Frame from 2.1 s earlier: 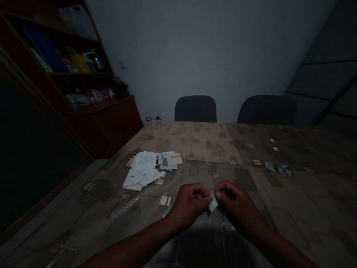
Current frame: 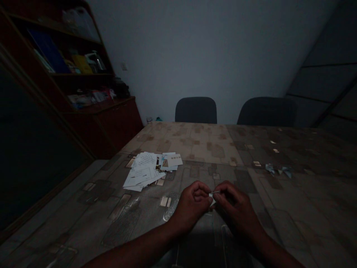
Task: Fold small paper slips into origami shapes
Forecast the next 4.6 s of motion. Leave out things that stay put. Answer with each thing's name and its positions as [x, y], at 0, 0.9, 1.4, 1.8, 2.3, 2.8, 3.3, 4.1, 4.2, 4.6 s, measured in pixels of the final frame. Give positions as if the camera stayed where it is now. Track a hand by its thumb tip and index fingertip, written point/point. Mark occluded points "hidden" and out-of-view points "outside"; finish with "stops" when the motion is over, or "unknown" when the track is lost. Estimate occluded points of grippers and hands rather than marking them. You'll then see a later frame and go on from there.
small folded paper slip: [212, 199] [212, 196] [211, 197] [212, 200] [212, 204] [210, 203] [210, 199] [211, 207] [210, 206] [215, 201]
left hand: [216, 198]/[209, 194] [210, 196]/[208, 198] [210, 196]/[207, 199] [213, 199]/[208, 202] [214, 203]/[209, 206] [212, 200]/[208, 207] [213, 199]/[207, 203] [210, 195]/[206, 198] [210, 194]/[206, 197] [208, 200]/[205, 206]
right hand: [215, 194]/[216, 199] [213, 195]/[214, 200] [213, 196]/[216, 205] [214, 195]/[218, 203] [216, 193]/[217, 201] [212, 197]/[213, 200] [218, 192]/[218, 200] [213, 201]/[216, 206] [212, 201]/[215, 205] [219, 197]/[222, 205]

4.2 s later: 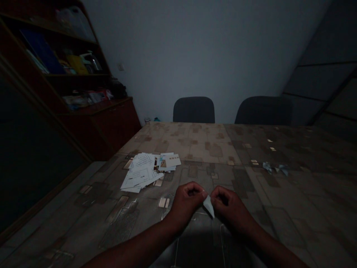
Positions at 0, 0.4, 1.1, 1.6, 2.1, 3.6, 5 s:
small folded paper slip: [209, 205] [213, 201] [211, 205] [213, 205] [214, 205] [209, 198] [207, 197]
left hand: [209, 194]/[204, 197] [206, 200]/[203, 206] [208, 211]/[205, 212] [207, 211]/[205, 212] [207, 210]/[207, 212] [214, 199]/[207, 194] [210, 194]/[204, 196]
right hand: [211, 200]/[214, 205] [218, 196]/[220, 205] [217, 200]/[216, 203] [221, 201]/[221, 203] [222, 198]/[223, 204] [213, 198]/[217, 206] [211, 200]/[217, 206]

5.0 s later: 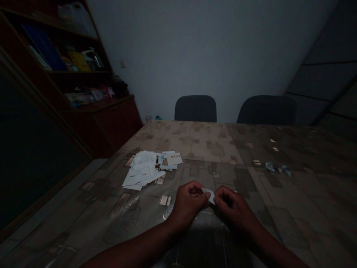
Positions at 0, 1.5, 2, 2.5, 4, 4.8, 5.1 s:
left hand: [211, 193]/[206, 195] [209, 190]/[205, 193] [205, 185]/[206, 181] [208, 190]/[209, 194] [206, 190]/[204, 178] [207, 189]/[205, 185] [206, 189]/[208, 189]
right hand: [213, 199]/[218, 205] [212, 197]/[218, 205] [215, 195]/[222, 204] [218, 195]/[222, 203] [215, 196]/[212, 189] stops

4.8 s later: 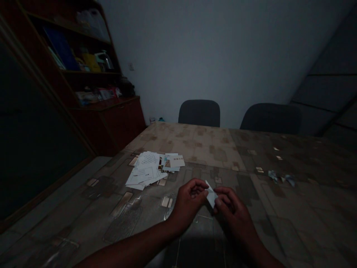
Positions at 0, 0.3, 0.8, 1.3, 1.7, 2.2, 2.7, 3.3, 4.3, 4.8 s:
small folded paper slip: [211, 195] [212, 197] [213, 194] [213, 195] [213, 196] [213, 196] [215, 198] [214, 201] [212, 203] [216, 203]
left hand: [209, 193]/[208, 189] [208, 193]/[210, 193] [214, 201]/[212, 200] [211, 197]/[211, 194] [210, 194]/[213, 191] [210, 196]/[213, 192] [212, 199]/[214, 190] [214, 206]/[217, 194] [209, 210]/[212, 195] [216, 209]/[216, 198]
right hand: [216, 198]/[214, 193] [216, 197]/[216, 195] [217, 200]/[219, 201] [219, 198]/[216, 197] [217, 199]/[215, 195] [217, 200]/[216, 195] [216, 201]/[215, 195] [221, 203]/[217, 204] [219, 206]/[213, 204] [222, 204]/[217, 205]

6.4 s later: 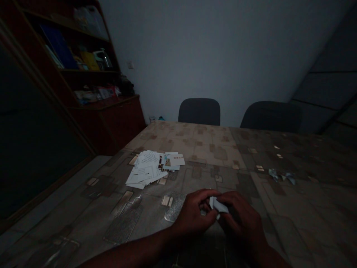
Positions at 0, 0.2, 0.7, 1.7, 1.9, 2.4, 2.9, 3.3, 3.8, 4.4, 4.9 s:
left hand: [216, 213]/[222, 197] [213, 211]/[220, 195] [212, 209]/[221, 201] [214, 209]/[219, 196] [214, 210]/[221, 197] [213, 206]/[217, 200] [216, 206]/[216, 206] [215, 198]/[212, 201] [214, 197]/[210, 201] [215, 198]/[209, 202] [216, 200]/[210, 205]
right hand: [226, 208]/[218, 205] [226, 208]/[218, 205] [220, 208]/[214, 205] [219, 206]/[214, 206] [219, 207]/[214, 206] [218, 208]/[213, 205] [219, 205]/[215, 208] [221, 201]/[219, 205] [221, 198]/[217, 203] [216, 201]/[216, 203] [215, 201]/[217, 206]

